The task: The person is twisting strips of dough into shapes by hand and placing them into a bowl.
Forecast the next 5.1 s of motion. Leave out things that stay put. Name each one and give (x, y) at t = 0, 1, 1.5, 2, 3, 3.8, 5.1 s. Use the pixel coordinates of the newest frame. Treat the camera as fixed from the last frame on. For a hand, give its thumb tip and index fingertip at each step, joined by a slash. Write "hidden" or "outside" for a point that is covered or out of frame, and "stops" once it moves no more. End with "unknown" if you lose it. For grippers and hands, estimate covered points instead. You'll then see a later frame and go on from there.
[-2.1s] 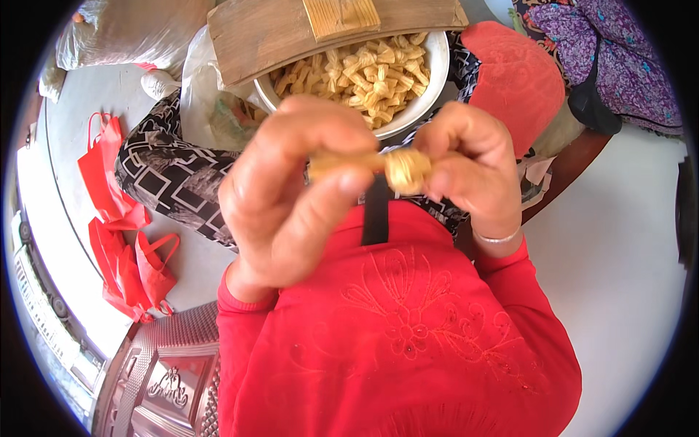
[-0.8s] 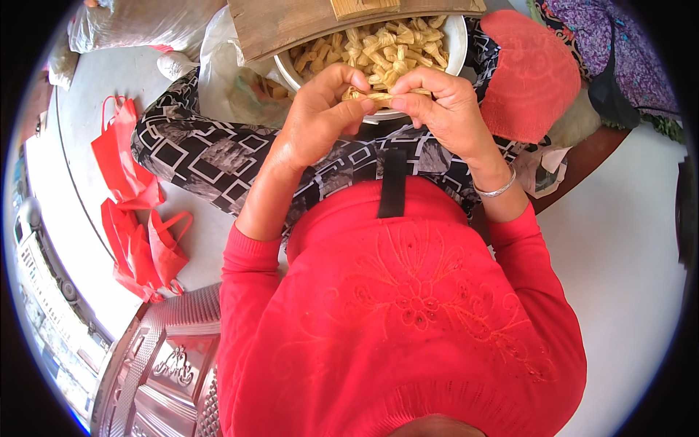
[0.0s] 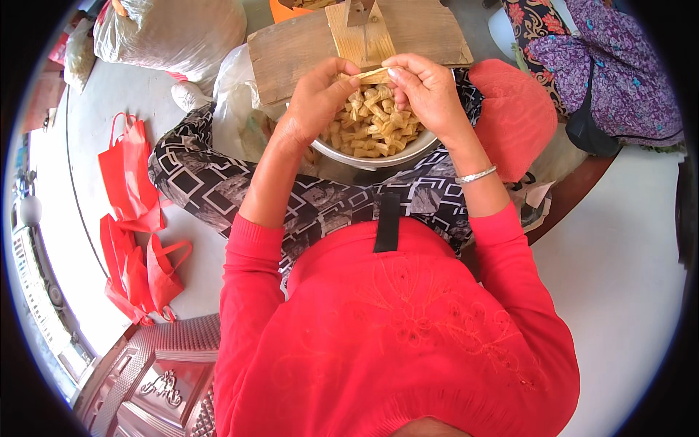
short knotted yellow dough strip: (369, 75) (328, 72) hidden hidden hidden hidden hidden
long yellow dough strip: hidden hidden hidden (290, 131) (356, 178) (352, 205) (403, 137)
left hand: (357, 78)/(357, 76) (317, 53)/(338, 55) (384, 145)/(384, 118) (266, 122)/(274, 121) (358, 202)/(353, 197) (447, 347)/(412, 306) (390, 147)/(384, 148)
right hand: (390, 71)/(383, 69) (394, 75)/(392, 76) outside (362, 120)/(362, 109) (371, 188)/(357, 166) (344, 225)/(324, 190) (433, 136)/(437, 135)

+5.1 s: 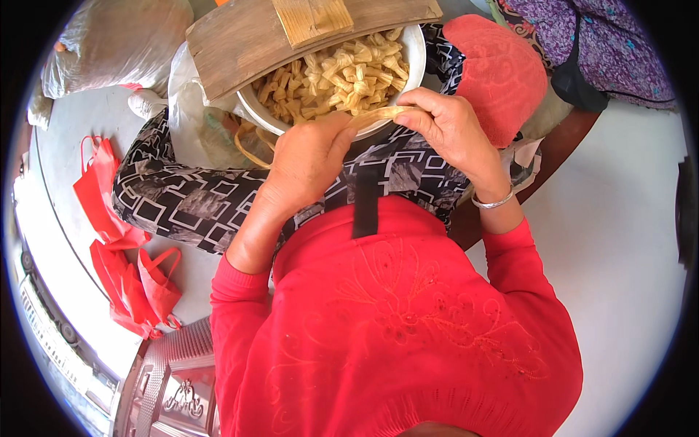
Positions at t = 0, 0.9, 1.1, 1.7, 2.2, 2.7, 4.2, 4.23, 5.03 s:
long yellow dough strip: (366, 118) (372, 85) (370, 74) (366, 97) (366, 104) (355, 78) (348, 106) (346, 103) (350, 82)
left hand: (352, 132)/(345, 134) (360, 98)/(376, 91) (366, 97)/(381, 81) (346, 114)/(347, 109) (368, 120)/(365, 84) (347, 77)/(350, 80) (331, 116)/(316, 121) (334, 115)/(318, 120) (338, 86)/(330, 114)
right hand: (400, 114)/(406, 110) (361, 75)/(344, 64) (365, 66)/(350, 52) (362, 92)/(365, 95) (365, 99)/(353, 96) (364, 89)/(358, 81) (378, 121)/(397, 112) (381, 113)/(391, 98) (363, 95)/(365, 72)

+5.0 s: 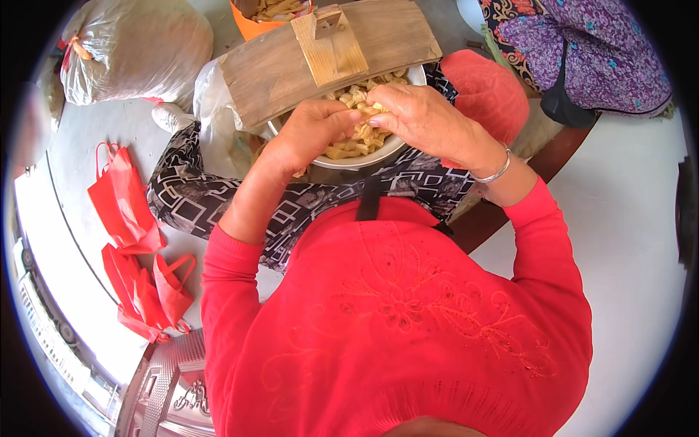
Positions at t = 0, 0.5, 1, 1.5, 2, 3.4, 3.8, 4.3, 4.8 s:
long yellow dough strip: (366, 114) (373, 107) (327, 75) (327, 65) (322, 98) (358, 116) (360, 121) (356, 139) (355, 119)
left hand: (357, 117)/(349, 138) (362, 108)/(352, 128) (310, 72)/(313, 77) (315, 62)/(314, 65) (343, 99)/(341, 105) (350, 133)/(352, 130) (353, 141)/(353, 146) (345, 148)/(347, 125) (349, 127)/(350, 118)
right hand: (376, 124)/(378, 107) (391, 94)/(379, 95) (352, 61)/(347, 63) (352, 55)/(349, 54) (342, 100)/(345, 89) (363, 117)/(356, 112) (358, 119)/(354, 116) (352, 132)/(342, 142) (357, 131)/(351, 125)

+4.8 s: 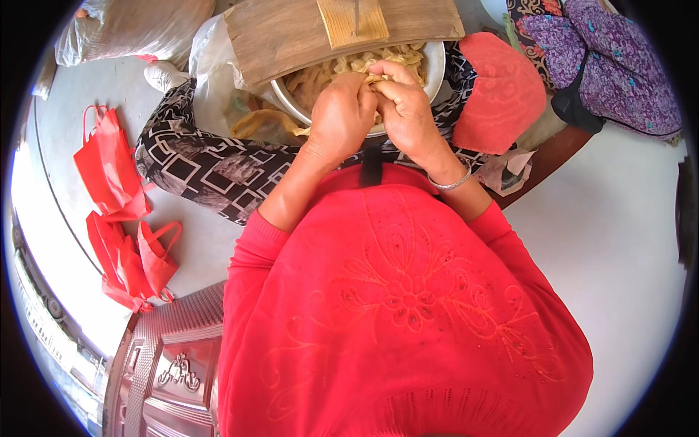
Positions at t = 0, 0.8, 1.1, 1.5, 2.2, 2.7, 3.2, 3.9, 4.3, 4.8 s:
long yellow dough strip: (375, 82) (380, 95) (380, 93) (377, 114) (376, 67) (354, 15) (302, 16) (344, 73) (336, 98) (285, 126)
left hand: (368, 89)/(369, 80) (370, 107)/(365, 96) (368, 105)/(359, 96) (357, 120)/(353, 122) (364, 72)/(363, 80) (335, 19)/(335, 23) (311, 23)/(311, 25) (366, 85)/(362, 83) (343, 111)/(350, 105) (373, 117)/(366, 130)
right hand: (375, 94)/(370, 88) (390, 92)/(397, 89) (392, 103)/(410, 106) (399, 117)/(417, 115) (389, 55)/(381, 59) (380, 9)/(374, 10) (397, 33)/(388, 21) (376, 93)/(381, 93) (399, 81)/(396, 59) (376, 78)/(391, 78)

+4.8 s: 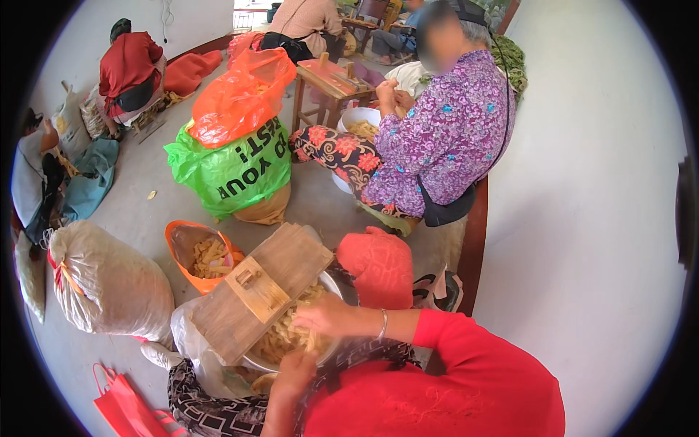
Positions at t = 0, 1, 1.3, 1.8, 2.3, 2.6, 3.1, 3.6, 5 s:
long yellow dough strip: (265, 381) (292, 317) (300, 330) (299, 329) (301, 338) (297, 343) (299, 345) (303, 339) (273, 332)
left hand: (313, 352)/(316, 360) (300, 331)/(304, 329) (296, 343)/(293, 337) (302, 339)/(292, 330) (295, 344)/(304, 341) (297, 353)/(293, 349) (296, 355)/(292, 355) (298, 341)/(302, 347) (274, 334)/(283, 337)
right hand: (298, 330)/(306, 323) (286, 319)/(278, 310) (296, 330)/(299, 333) (304, 334)/(298, 335) (293, 323)/(293, 321) (303, 318)/(298, 311) (313, 342)/(308, 333) (305, 335)/(304, 336) (283, 333)/(283, 324)

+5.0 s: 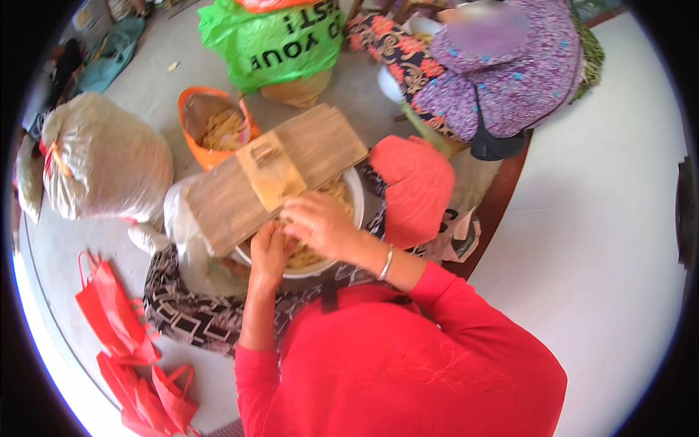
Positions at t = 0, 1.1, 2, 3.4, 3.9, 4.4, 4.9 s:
long yellow dough strip: (280, 222) (306, 207) (309, 242) (314, 238) (286, 191) (283, 175) (277, 213)
left hand: (280, 225)/(289, 230) (316, 222)/(317, 207) (313, 249)/(301, 232) (307, 248)/(307, 246) (273, 199)/(274, 195) (269, 181)/(270, 181) (272, 205)/(276, 206)
right hand: (292, 225)/(295, 215) (300, 207)/(291, 194) (308, 238)/(301, 242) (322, 236)/(317, 235) (302, 177)/(297, 178) (298, 167)/(295, 168) (299, 199)/(298, 190)

